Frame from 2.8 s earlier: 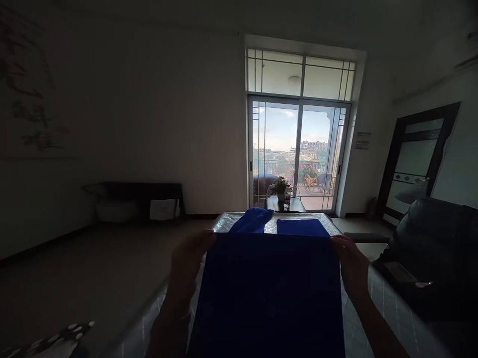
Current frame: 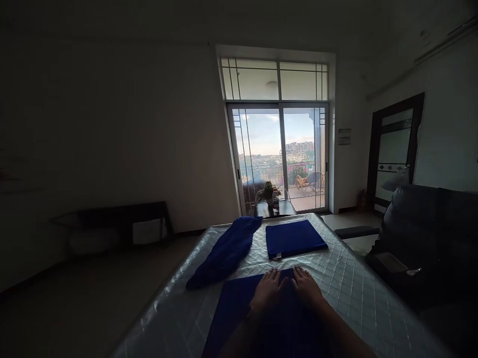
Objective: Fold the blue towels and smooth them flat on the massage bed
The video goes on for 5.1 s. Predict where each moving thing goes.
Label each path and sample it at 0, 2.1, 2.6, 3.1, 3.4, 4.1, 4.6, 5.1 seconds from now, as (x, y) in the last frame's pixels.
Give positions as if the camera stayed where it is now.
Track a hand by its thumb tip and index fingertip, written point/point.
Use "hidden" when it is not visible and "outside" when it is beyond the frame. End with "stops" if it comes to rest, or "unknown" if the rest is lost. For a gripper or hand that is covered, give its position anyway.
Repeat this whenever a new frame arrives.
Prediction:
left hand: (286, 281)/(282, 271) (242, 289)/(235, 278) (241, 290)/(236, 279) (289, 284)/(286, 272) (295, 286)/(296, 273) (237, 291)/(228, 282) stops

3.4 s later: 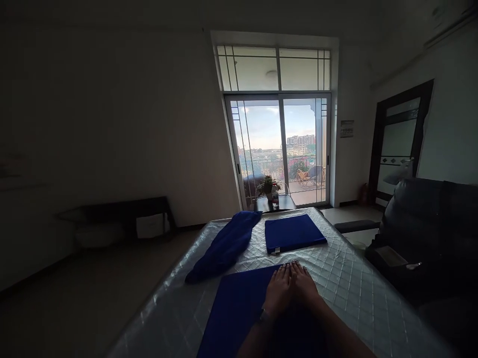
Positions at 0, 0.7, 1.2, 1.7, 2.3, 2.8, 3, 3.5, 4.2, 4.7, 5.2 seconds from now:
left hand: (293, 280)/(294, 268) (235, 284)/(227, 275) (235, 283)/(227, 275) (235, 283)/(227, 275) (235, 285)/(228, 275) (236, 284)/(227, 275) (236, 285)/(228, 275) (236, 284)/(228, 276) (301, 294)/(301, 276) (273, 291)/(275, 277) (240, 289)/(231, 280)
right hand: (289, 280)/(288, 265) (287, 275)/(290, 263) (286, 274)/(289, 262) (286, 274)/(290, 262) (287, 274)/(290, 262) (287, 275)/(290, 263) (287, 276)/(290, 263) (290, 285)/(293, 271) (293, 289)/(293, 272) (294, 284)/(296, 270) (293, 284)/(295, 271)

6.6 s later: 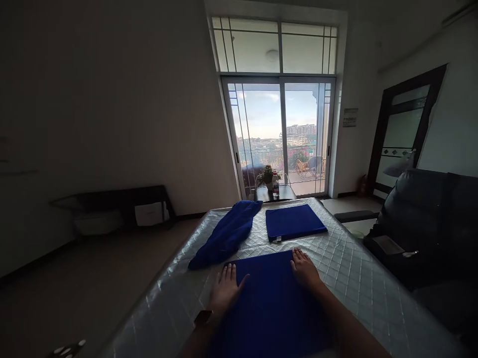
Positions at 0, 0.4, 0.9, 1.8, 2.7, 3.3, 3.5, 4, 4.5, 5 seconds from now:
left hand: (248, 276)/(233, 266) (297, 266)/(293, 254) (274, 266)/(270, 255) (242, 267)/(233, 261) (242, 267)/(233, 261) (306, 280)/(301, 267) (298, 282)/(293, 268) (241, 291)/(235, 277) (241, 291)/(231, 278) (239, 293)/(230, 280)
right hand: (292, 261)/(293, 250) (294, 263)/(293, 251) (293, 261)/(293, 250) (292, 262)/(293, 250) (291, 277)/(295, 262) (294, 281)/(293, 264) (295, 279)/(294, 263) (294, 277)/(295, 263) unknown

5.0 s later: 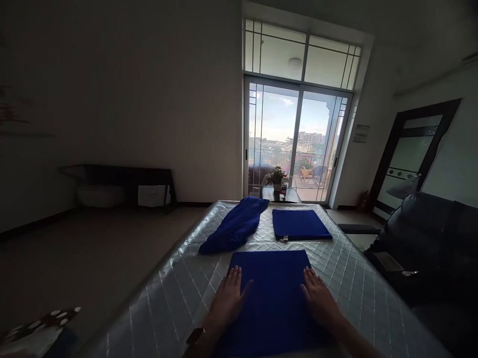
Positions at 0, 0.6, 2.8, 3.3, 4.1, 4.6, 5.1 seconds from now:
left hand: (250, 282)/(240, 269) (251, 282)/(241, 269) (310, 323)/(310, 294) (234, 335)/(241, 308) (294, 345)/(293, 305) (273, 332)/(277, 301) unknown
right hand: (303, 286)/(303, 271) (305, 293)/(305, 277) (308, 324)/(303, 303) (307, 326)/(307, 303) (315, 340)/(309, 317) stops

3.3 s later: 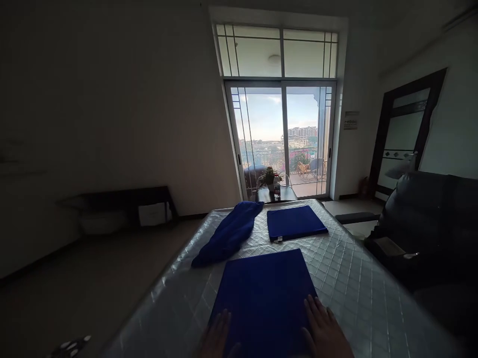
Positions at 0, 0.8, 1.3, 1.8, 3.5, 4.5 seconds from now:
left hand: (229, 346)/(234, 318) (289, 349)/(286, 308) (267, 339)/(270, 306) unknown
right hand: (301, 328)/(302, 303) (311, 341)/(304, 318) stops

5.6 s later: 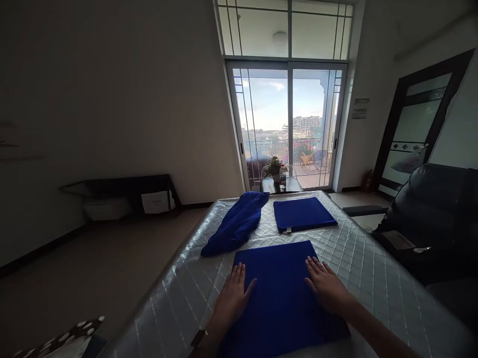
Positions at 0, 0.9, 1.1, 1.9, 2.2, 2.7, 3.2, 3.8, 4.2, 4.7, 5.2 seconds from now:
left hand: (256, 280)/(245, 266) (255, 281)/(244, 265) (256, 281)/(243, 265) (304, 258)/(300, 246) (272, 260)/(265, 248) (261, 260)/(250, 251) (262, 262)/(252, 251) (312, 256)/(308, 245) (285, 260)/(278, 248) (254, 267)/(243, 256) (254, 268)/(242, 257)
right hand: (305, 277)/(304, 261) (302, 256)/(305, 245) (303, 257)/(306, 245) (306, 258)/(305, 245) (304, 257)/(306, 245) (302, 256)/(304, 243) (303, 255)/(304, 243) (307, 258)/(304, 244) (304, 255)/(305, 243) (303, 255)/(304, 243) (302, 262)/(305, 249)

